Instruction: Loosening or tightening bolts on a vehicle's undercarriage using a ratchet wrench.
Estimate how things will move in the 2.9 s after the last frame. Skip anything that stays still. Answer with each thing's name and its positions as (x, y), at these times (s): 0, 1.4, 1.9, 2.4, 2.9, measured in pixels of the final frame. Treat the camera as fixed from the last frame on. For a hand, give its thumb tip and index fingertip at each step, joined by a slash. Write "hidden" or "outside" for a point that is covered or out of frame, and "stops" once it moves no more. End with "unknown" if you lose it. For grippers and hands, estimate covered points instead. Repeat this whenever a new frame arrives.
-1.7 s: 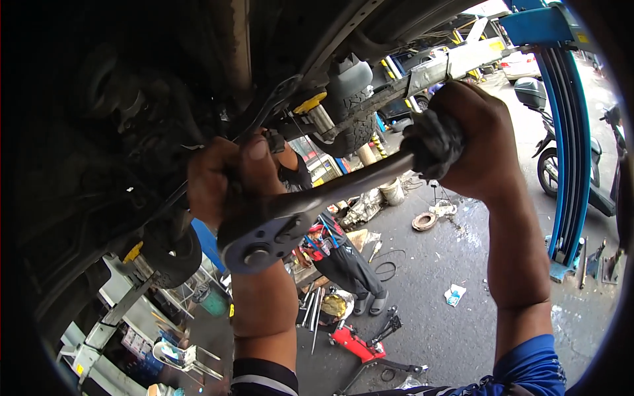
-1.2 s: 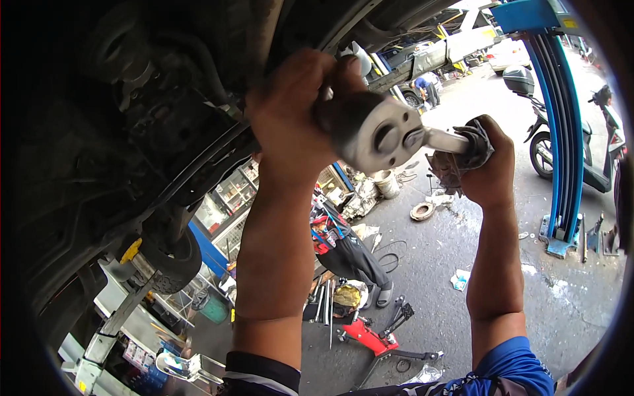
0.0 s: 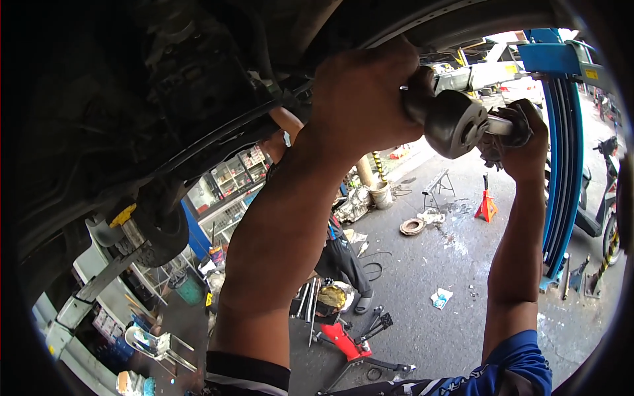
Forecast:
ratchet wrench with long extension bar: (454, 123) (407, 200) (391, 193) (393, 193) (451, 226)
dirty gray rag: (503, 137) hidden hidden (505, 163) hidden
left hand: (427, 78)/(404, 81) (389, 135)/(375, 123) (346, 105)/(341, 94) (346, 105)/(346, 93) (382, 138)/(372, 114)
right hand: (487, 121)/(500, 109) (421, 212)/(416, 152) (424, 193)/(419, 161) (435, 199)/(429, 166) (477, 243)/(487, 212)

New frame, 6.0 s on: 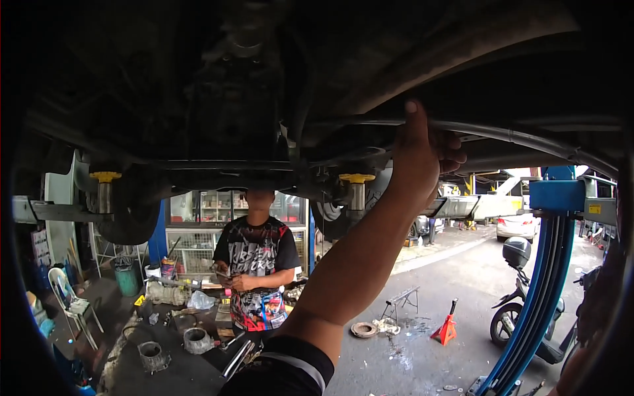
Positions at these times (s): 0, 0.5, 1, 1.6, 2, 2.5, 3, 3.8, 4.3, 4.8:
ratchet wrench with long extension bar: (505, 136) (467, 88) (561, 79) (573, 159) (558, 157) (604, 158) (599, 170) hidden (606, 241) (605, 242)
dirty gray rag: hidden hidden hidden (565, 256) (573, 248) (568, 270) (590, 273) (583, 338) (548, 358) (555, 345)
left hand: (405, 98)/(446, 121) (401, 74)/(435, 92) (439, 93)/(447, 107) (392, 98)/(413, 120) (408, 105)/(429, 113) (576, 220)/(574, 164) (573, 230)/(611, 176) unknown

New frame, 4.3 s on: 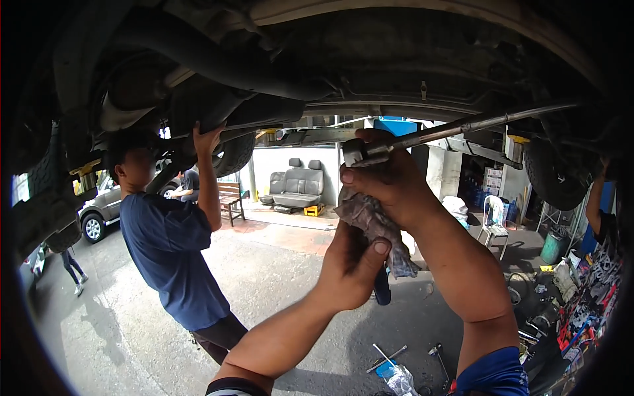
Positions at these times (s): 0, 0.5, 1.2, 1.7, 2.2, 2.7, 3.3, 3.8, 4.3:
ratchet wrench with long extension bar: (381, 148) (381, 149) (385, 144) (393, 142) (401, 182) (389, 179) (378, 166) (397, 151) (390, 142)
dirty gray rag: (376, 226) (375, 224) (367, 232) (374, 224) (433, 197) (455, 186) (425, 178) (466, 150) (470, 150)
left hand: (381, 242)/(370, 204) (379, 243)/(375, 212) (370, 229)/(376, 219) (375, 222)/(376, 207) (398, 241)/(400, 213) (378, 236)/(377, 209) (360, 183)/(352, 151) (345, 151)/(345, 141) (334, 160)/(323, 142)
right hand: (345, 177)/(354, 143) (347, 178)/(358, 137) (352, 169)/(379, 143) (357, 168)/(390, 146) (452, 152)/(464, 151) (474, 138)/(485, 133) (451, 136)/(468, 136) (495, 110)/(512, 117) (495, 106)/(511, 111)

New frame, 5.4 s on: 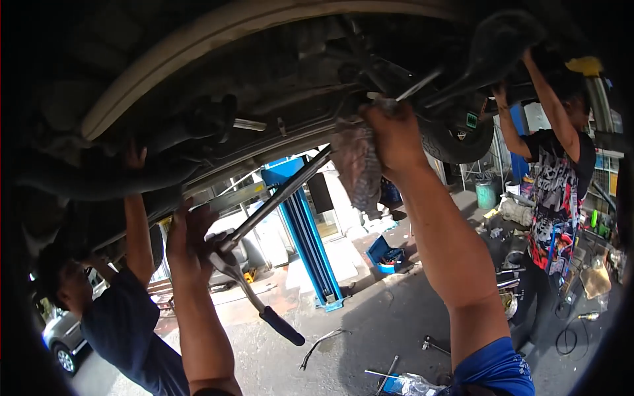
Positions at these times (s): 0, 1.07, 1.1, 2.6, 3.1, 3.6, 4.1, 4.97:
ratchet wrench with long extension bar: (248, 226) (287, 234) (289, 233) (314, 230) (315, 222) (327, 220) (325, 211) (310, 214)
dirty gray rag: (357, 163) (380, 174) (381, 172) (373, 192) (367, 197) (371, 200) (364, 194) (352, 196)
black drive shaft: (168, 131) (169, 130) (169, 131) (186, 73) (174, 75) (163, 94) (174, 88) (179, 91)
left hand: (173, 217)/(188, 200) (203, 92)/(205, 111) (199, 90)/(203, 111) (239, 33)/(237, 56) (249, 27)/(231, 46) (222, 33)/(220, 59) (230, 37)/(225, 68) (235, 48)/(230, 73)
right hand: (360, 109)/(377, 102) (374, 121)/(377, 109) (373, 121)/(376, 110) (372, 155)/(379, 139) (371, 164)/(369, 146) (376, 152)/(377, 144) (367, 157)/(366, 154) (358, 163)/(356, 152)

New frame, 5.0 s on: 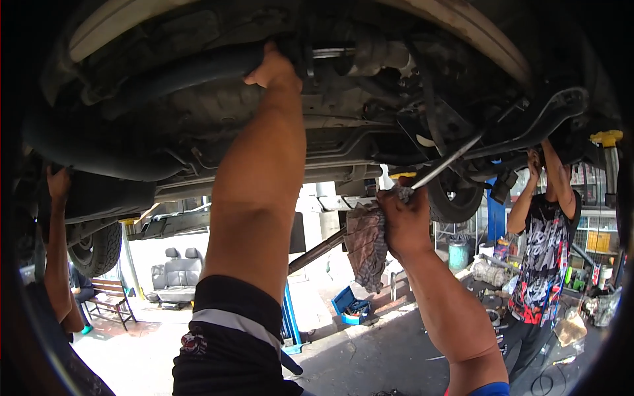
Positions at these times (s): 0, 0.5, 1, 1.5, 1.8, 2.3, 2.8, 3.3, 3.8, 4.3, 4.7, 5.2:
ratchet wrench with long extension bar: (312, 255) (308, 259) (316, 254) (312, 257) (312, 256) (310, 257) (317, 256) (288, 277) (327, 280) (316, 286) (307, 289) (286, 302)
dirty gray rag: (367, 243) (363, 247) (369, 245) (366, 245) (366, 245) (367, 246) (372, 245) (376, 244) (405, 241) (404, 239) (398, 243) (396, 237)
black drive shaft: (193, 69) (191, 61) (196, 57) (186, 67) (184, 72) (195, 77) (190, 70) (188, 70) (180, 77) (188, 75) (189, 75) (160, 84)
left hand: (273, 42)/(253, 71) (280, 30)/(250, 56) (288, 21)/(256, 54) (278, 30)/(266, 52) (278, 34)/(261, 54) (281, 36)/(273, 51) (279, 36)/(260, 61) (280, 37)/(278, 59) (299, 31)/(268, 62) (313, 36)/(276, 63) (321, 39)/(284, 66) (200, 54)/(195, 81)
right hand: (380, 207)/(380, 193) (380, 204)/(380, 197) (381, 206)/(382, 194) (373, 209)/(374, 198) (374, 211)/(374, 200) (376, 211)/(376, 199) (380, 200)/(381, 197) (392, 200)/(394, 188) (409, 196)/(420, 179) (408, 196)/(420, 180) (407, 195)/(419, 181) (411, 187)/(415, 178)

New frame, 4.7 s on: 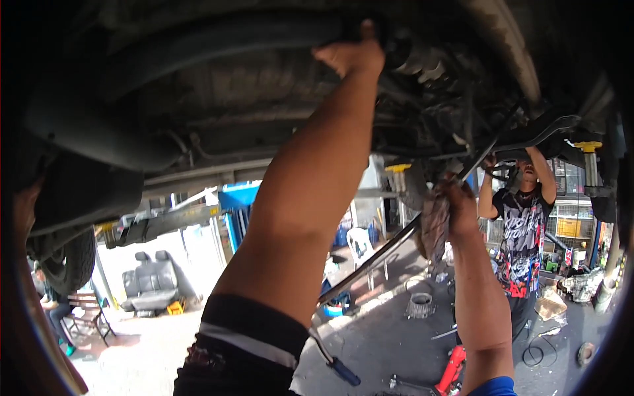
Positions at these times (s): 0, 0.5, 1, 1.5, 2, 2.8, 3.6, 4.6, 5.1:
ratchet wrench with long extension bar: (347, 283) (330, 300) (332, 294) (311, 289) (302, 286) (315, 290) (318, 291) (312, 300) (306, 300)
dirty gray rag: (434, 228) (436, 222) (439, 221) (419, 218) (417, 213) (425, 208) (433, 212) (429, 219) (428, 214)
black drive shaft: (223, 36) (194, 34) (227, 21) (244, 9) (244, 9) (241, 17) (238, 19) (235, 27) (221, 29)
left hand: (370, 31)/(320, 49) (249, 13)/(218, 48) (281, 13)/(237, 46) (257, 275)/(238, 231) (191, 82)/(179, 97) (214, 8)/(200, 31) (225, 10)/(213, 40) (220, 8)/(221, 27) (196, 39)/(184, 60)
right hand: (445, 184)/(448, 173) (451, 178)/(448, 170) (451, 176)/(447, 169) (437, 175)/(431, 169) (433, 181)/(430, 169) (443, 171)/(441, 164) (447, 169)/(443, 162) (444, 172)/(440, 164) (443, 171)/(435, 164)

